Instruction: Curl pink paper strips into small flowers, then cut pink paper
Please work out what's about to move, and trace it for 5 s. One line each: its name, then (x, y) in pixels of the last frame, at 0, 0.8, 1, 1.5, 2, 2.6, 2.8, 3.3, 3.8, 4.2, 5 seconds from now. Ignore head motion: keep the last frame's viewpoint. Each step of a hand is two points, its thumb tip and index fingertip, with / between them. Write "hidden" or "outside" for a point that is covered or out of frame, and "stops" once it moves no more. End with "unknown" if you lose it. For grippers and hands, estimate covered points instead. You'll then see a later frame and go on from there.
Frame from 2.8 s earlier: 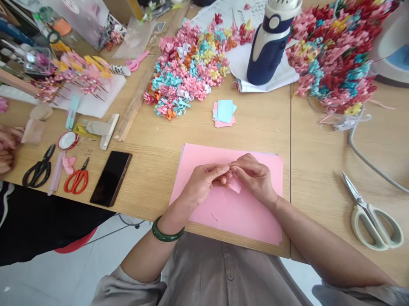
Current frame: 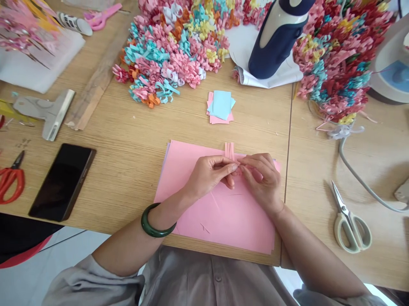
left hand: (240, 164)/(239, 170) (241, 167)/(241, 172) (240, 169)/(240, 171) (240, 168)/(238, 173) (237, 169)/(237, 170) (240, 167)/(237, 176) (239, 169)/(237, 174) (236, 170)/(234, 169) (236, 168)/(238, 170) (232, 158)/(227, 137) (239, 171)/(236, 148)
right hand: (241, 167)/(237, 163) (242, 167)/(242, 169) (241, 168)/(239, 168) (241, 169)/(239, 170) (239, 169)/(237, 169) (242, 169)/(240, 171) (242, 169)/(240, 171) (239, 169)/(238, 170) (237, 169)/(236, 171) (239, 168)/(238, 171) (240, 169)/(241, 170)

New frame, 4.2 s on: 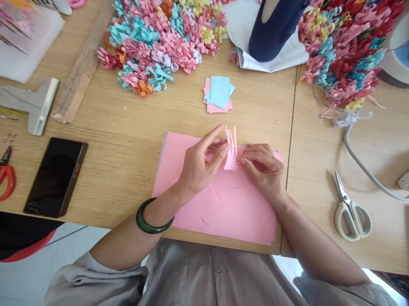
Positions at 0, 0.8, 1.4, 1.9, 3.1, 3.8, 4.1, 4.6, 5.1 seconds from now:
small fringed pink paper piece: (231, 150) (234, 149) (233, 150) (235, 148) (230, 149) (233, 144) (237, 146) (233, 158) (231, 164)
left hand: (232, 149)/(226, 127) (240, 163)/(236, 139) (241, 160)/(239, 143) (240, 161)/(235, 143) (241, 159)/(240, 150) (239, 162)/(234, 143) (239, 159)/(238, 145) (240, 159)/(238, 158) (223, 154)/(235, 145)
right hand: (240, 160)/(238, 163) (240, 161)/(241, 162) (241, 164)/(239, 165) (240, 163)/(239, 163) (242, 162)/(240, 164) (240, 162)/(240, 162) (245, 165)/(244, 169) (239, 164)/(238, 164) (239, 167)/(241, 171)

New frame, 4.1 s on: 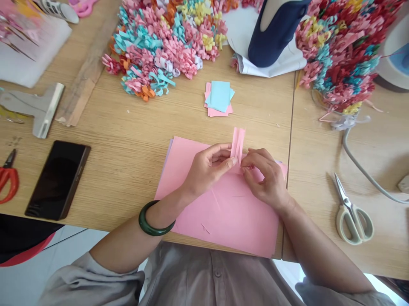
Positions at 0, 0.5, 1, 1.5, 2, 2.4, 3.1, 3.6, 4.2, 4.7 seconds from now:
small fringed pink paper piece: (237, 149) (233, 161) (232, 167) (234, 162) (240, 161) (238, 164) (241, 171) (240, 169) stops
left hand: (239, 162)/(239, 148) (240, 162)/(238, 161) (224, 157)/(235, 148) (230, 159)/(230, 161) (239, 159)/(242, 160) (239, 164)/(239, 166) (242, 169)/(238, 171) (240, 163)/(241, 165) (240, 161)/(245, 162) (240, 166)/(240, 166)

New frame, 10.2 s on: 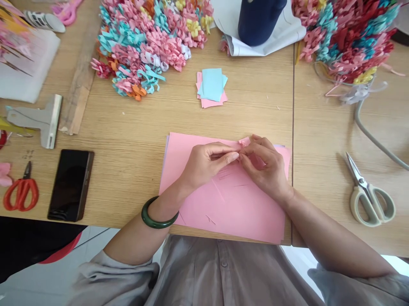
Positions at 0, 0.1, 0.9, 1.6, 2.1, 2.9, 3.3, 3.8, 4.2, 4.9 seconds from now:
left hand: (238, 153)/(241, 153) (237, 154)/(241, 153) (234, 155)/(233, 156) (236, 159)/(229, 158) (239, 160)/(239, 137) (241, 153)/(240, 162) (238, 149)/(237, 155) stops
right hand: (240, 155)/(240, 160) (239, 155)/(239, 161) (238, 156)/(236, 159) (239, 162)/(231, 162) (234, 162)/(233, 164) (242, 156)/(238, 157) (238, 156)/(235, 155) (237, 157)/(234, 158) (239, 156)/(235, 154) (240, 159)/(233, 159)

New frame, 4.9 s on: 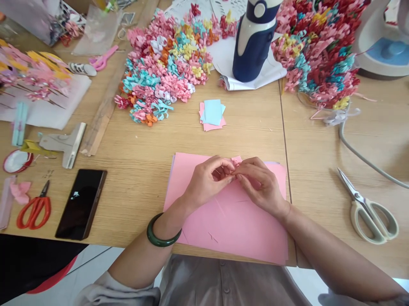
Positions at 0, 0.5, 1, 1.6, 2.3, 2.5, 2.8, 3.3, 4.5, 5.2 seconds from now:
small fringed pink paper piece: (234, 175) (235, 171) (238, 172) (235, 172) (239, 171) (237, 171) (235, 171) (236, 172) (239, 174) (232, 163)
left hand: (237, 175)/(234, 171) (236, 169)/(238, 171) (239, 172)/(237, 178) (236, 170)/(233, 170) (237, 171)/(243, 166) (235, 170)/(240, 169) (234, 169)/(236, 171) (234, 167)/(237, 167) (237, 173)/(237, 172) (236, 171)/(235, 171)
right hand: (238, 175)/(232, 176) (240, 171)/(236, 173) (240, 172)/(233, 170) (238, 171)/(235, 172) (240, 169)/(237, 170) (237, 172)/(235, 170) (237, 172)/(234, 173) (239, 170)/(236, 172) (240, 169)/(238, 159) (237, 175)/(233, 175)

